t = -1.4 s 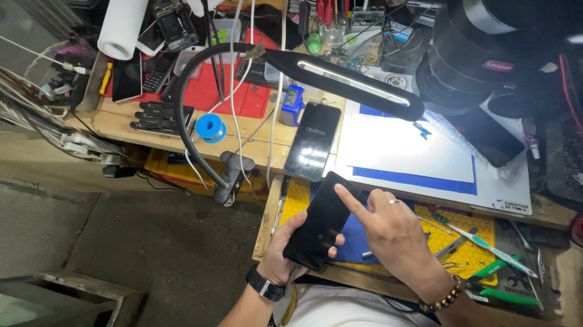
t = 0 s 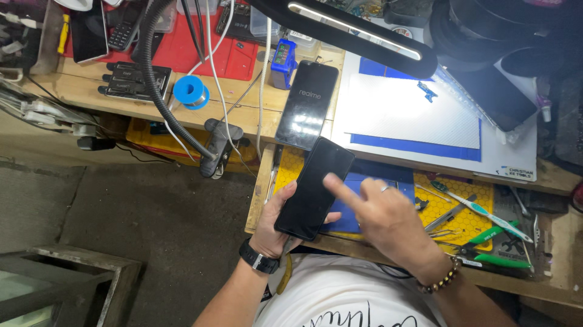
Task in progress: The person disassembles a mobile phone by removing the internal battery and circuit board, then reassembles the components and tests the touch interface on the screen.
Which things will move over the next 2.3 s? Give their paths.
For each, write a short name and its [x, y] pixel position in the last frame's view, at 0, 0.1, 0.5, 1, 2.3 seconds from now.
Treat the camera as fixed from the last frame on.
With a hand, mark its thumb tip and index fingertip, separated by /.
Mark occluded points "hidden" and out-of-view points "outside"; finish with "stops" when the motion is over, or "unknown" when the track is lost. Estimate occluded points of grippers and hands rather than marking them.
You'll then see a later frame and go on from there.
black smartphone with exposed back circuitry: [315, 189] [314, 189] [315, 192] [358, 197] [354, 174]
charging cable with dark plug: [291, 246] [290, 246] [290, 248] hidden [301, 232]
left hand: [291, 181]/[328, 175] [291, 182]/[326, 175] [293, 183]/[328, 176] [358, 233]/[352, 187] [315, 224]/[306, 217]
right hand: [357, 207]/[329, 176] [368, 201]/[345, 159] [365, 212]/[336, 178] [361, 211]/[353, 197] [366, 173]/[359, 162]

